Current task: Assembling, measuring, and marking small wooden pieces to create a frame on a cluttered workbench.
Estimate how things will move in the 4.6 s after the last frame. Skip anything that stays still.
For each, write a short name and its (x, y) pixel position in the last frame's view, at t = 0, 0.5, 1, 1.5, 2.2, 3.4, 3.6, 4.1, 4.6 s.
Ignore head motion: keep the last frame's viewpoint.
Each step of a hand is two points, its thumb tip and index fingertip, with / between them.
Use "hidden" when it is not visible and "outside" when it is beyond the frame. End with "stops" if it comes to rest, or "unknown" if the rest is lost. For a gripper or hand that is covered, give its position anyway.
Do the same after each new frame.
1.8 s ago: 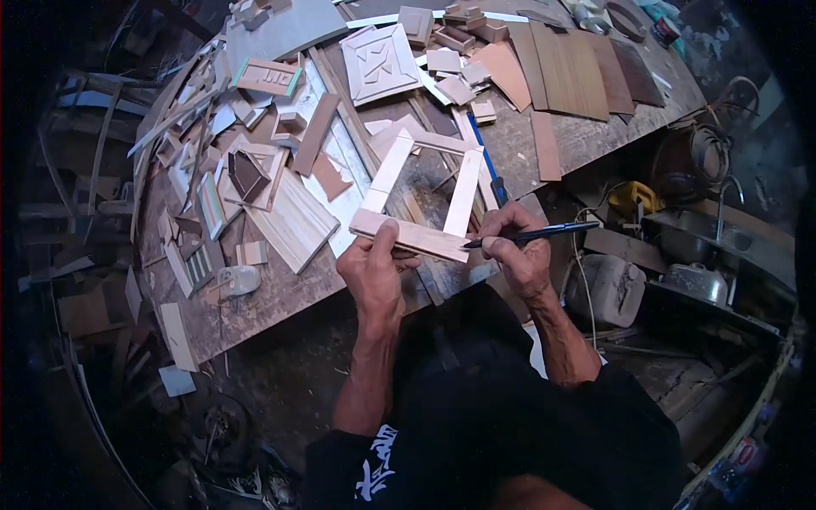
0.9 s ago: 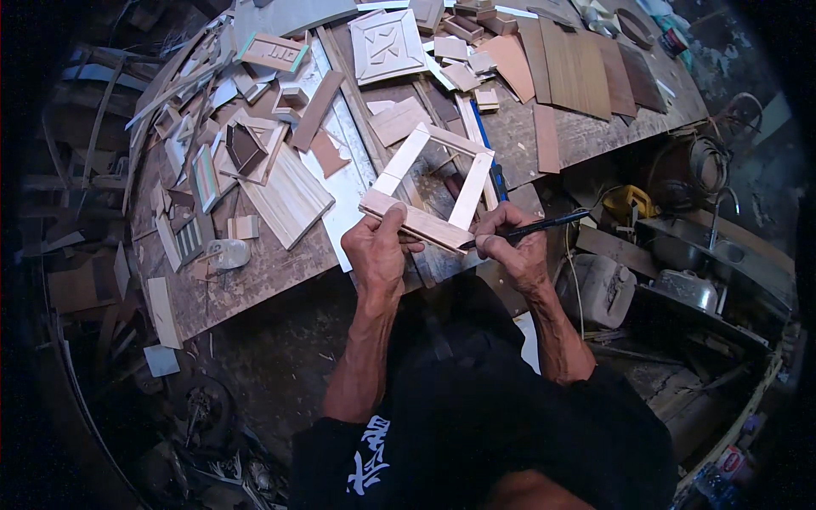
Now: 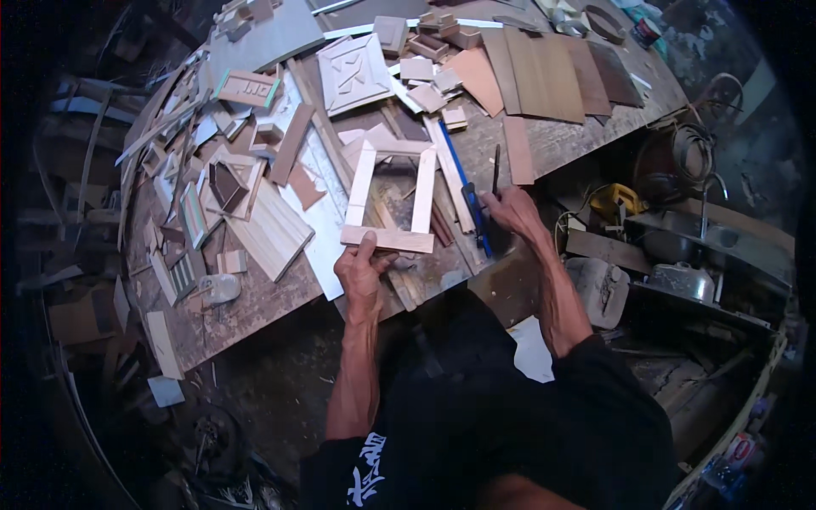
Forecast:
light wooden rectangular frame: (391, 191) (394, 185) (395, 185) (397, 186) (459, 132) (508, 106) stops
short flat wooden strip: (388, 240) (389, 231) (390, 230) (387, 238) (393, 272) (380, 247) (381, 244) (379, 240) (379, 238)
black pen: (496, 172) (492, 151) (497, 168) stops
small blue hand saw: (468, 191) (468, 191) (468, 191) (468, 191) (468, 191) (465, 186) (469, 183) (405, 258) (397, 263)
left hand: (367, 234)/(376, 236) (372, 225)/(382, 230) (381, 230)/(375, 237) (385, 252)/(381, 236) (392, 288)/(382, 268) (373, 260)/(374, 240) (373, 252)/(376, 239) (371, 247)/(375, 235) (386, 248)/(369, 222)
right hand: (483, 192)/(498, 205) (481, 172)/(496, 176) (427, 212)/(447, 200) (414, 210)/(440, 197) (483, 149)/(501, 147) (471, 207)/(487, 204) (483, 205)/(490, 202) (439, 290)/(430, 253) (430, 296)/(421, 260)

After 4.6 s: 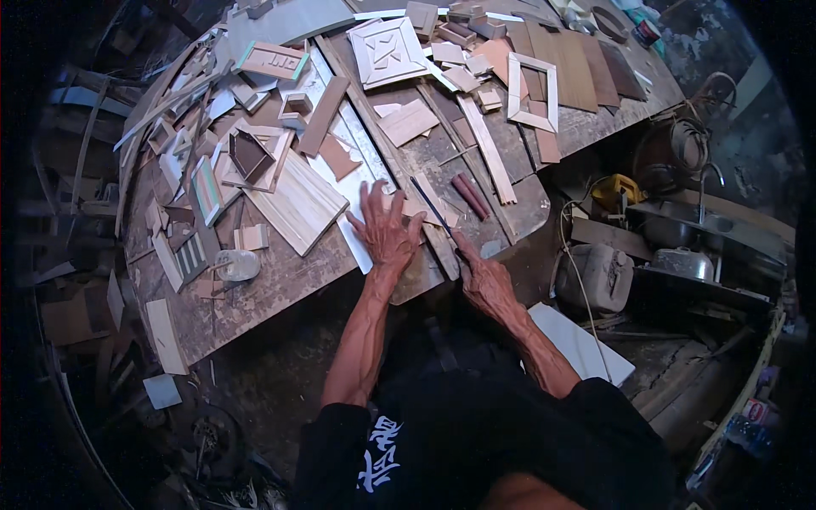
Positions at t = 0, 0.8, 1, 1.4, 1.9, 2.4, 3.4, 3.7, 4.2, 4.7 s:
left hand: (422, 221)/(406, 194) (419, 207)/(415, 210) stops
right hand: (467, 268)/(459, 231) (465, 268)/(458, 230) (464, 270)/(459, 231) (464, 272)/(458, 234) (464, 275)/(456, 235) (462, 275)/(456, 237) (460, 285)/(457, 238) stops

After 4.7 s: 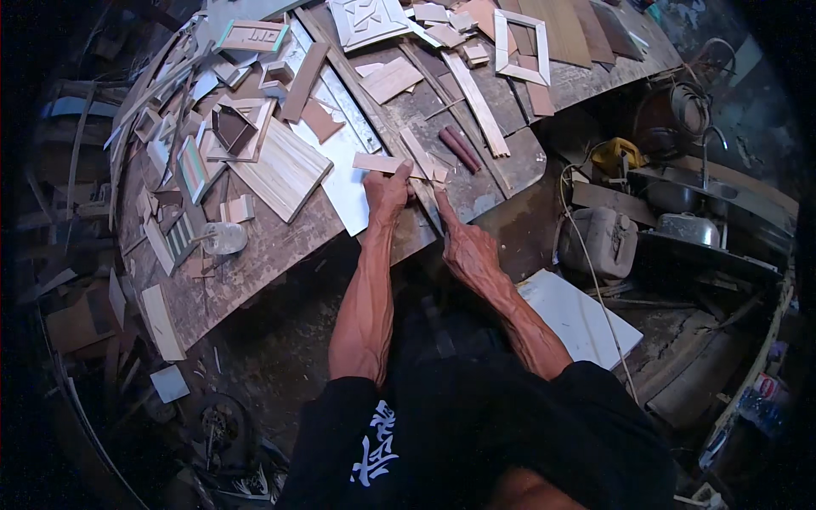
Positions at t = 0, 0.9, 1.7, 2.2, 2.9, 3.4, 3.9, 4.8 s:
small blue hand saw: (433, 187) (435, 188) (442, 199) (438, 196) (443, 202) (444, 205) (437, 194) (443, 202)
right hand: (453, 241)/(444, 192) (456, 236)/(446, 192) (463, 242)/(451, 199) (459, 245)/(448, 199) (462, 248)/(451, 207) (465, 253)/(454, 210) (458, 241)/(449, 199) (465, 251)/(453, 209)

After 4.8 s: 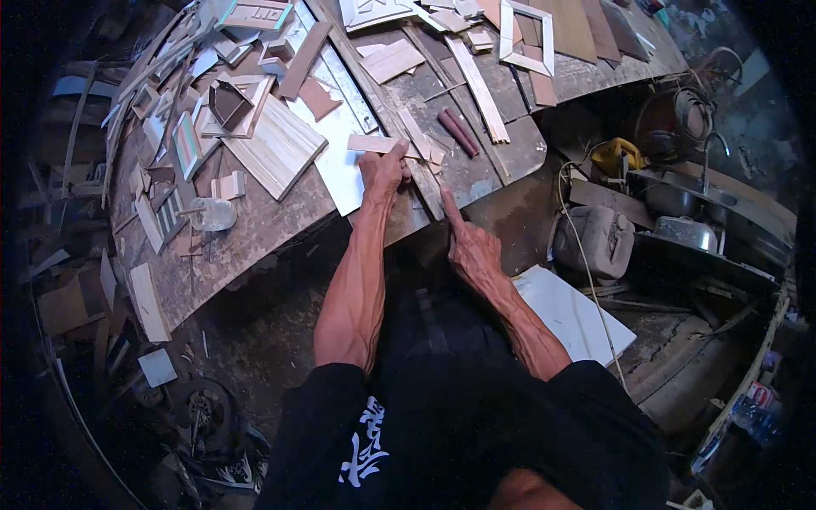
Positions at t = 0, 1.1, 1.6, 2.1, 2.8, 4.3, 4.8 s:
short flat wooden strip: (393, 148) (393, 145) (392, 146) (393, 147) (393, 149) (379, 156) (401, 155)
small blue hand saw: (439, 185) (432, 172) (434, 172) (439, 180) (450, 180) (414, 166) (426, 162)
left hand: (405, 140)/(402, 152) (404, 142)/(402, 153) (404, 140)/(403, 152) (405, 140)/(403, 152) (408, 145)/(407, 155) (409, 153)/(380, 156) (397, 146)/(364, 130)
right hand: (459, 237)/(448, 192) (456, 221)/(444, 179) (456, 219)/(446, 179) (456, 226)/(449, 189) (458, 210)/(459, 185) (449, 210)/(435, 167) (447, 211)/(433, 163)

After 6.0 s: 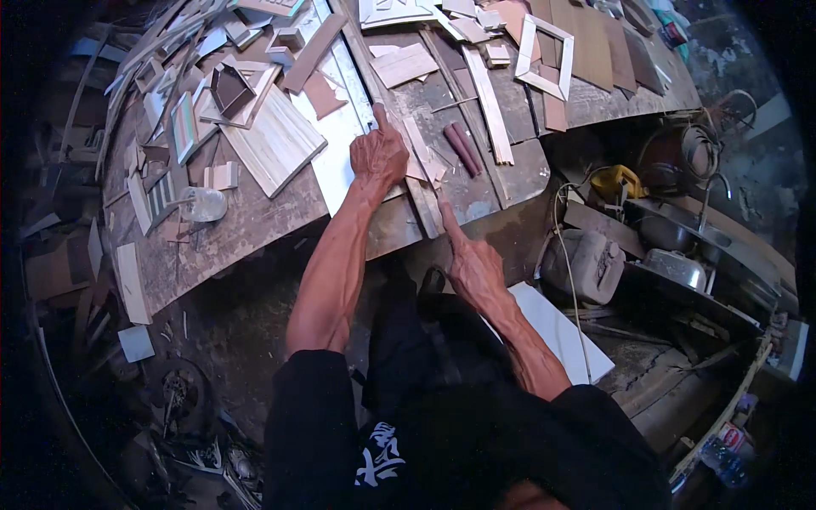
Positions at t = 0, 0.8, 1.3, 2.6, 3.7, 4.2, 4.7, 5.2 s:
short flat wooden strip: (405, 163) (407, 161) (407, 162) (403, 150) (399, 154) (401, 149) (384, 158) (388, 157)
small blue hand saw: (436, 194) (428, 174) (427, 177) (431, 172) (425, 172) (432, 180) (433, 194) (438, 206)
left hand: (391, 140)/(369, 108) (394, 140)/(377, 116) (393, 136)/(377, 113) (386, 125)/(375, 110) (387, 122)/(373, 112) (388, 119)/(377, 104) (384, 147)/(356, 163) (376, 135)/(354, 148)
right hand: (459, 255)/(448, 201) (450, 230)/(437, 173) (451, 229)/(441, 174) (457, 231)/(442, 177) (449, 225)/(435, 176) (457, 237)/(443, 183) (453, 253)/(444, 199) (457, 263)/(447, 210)

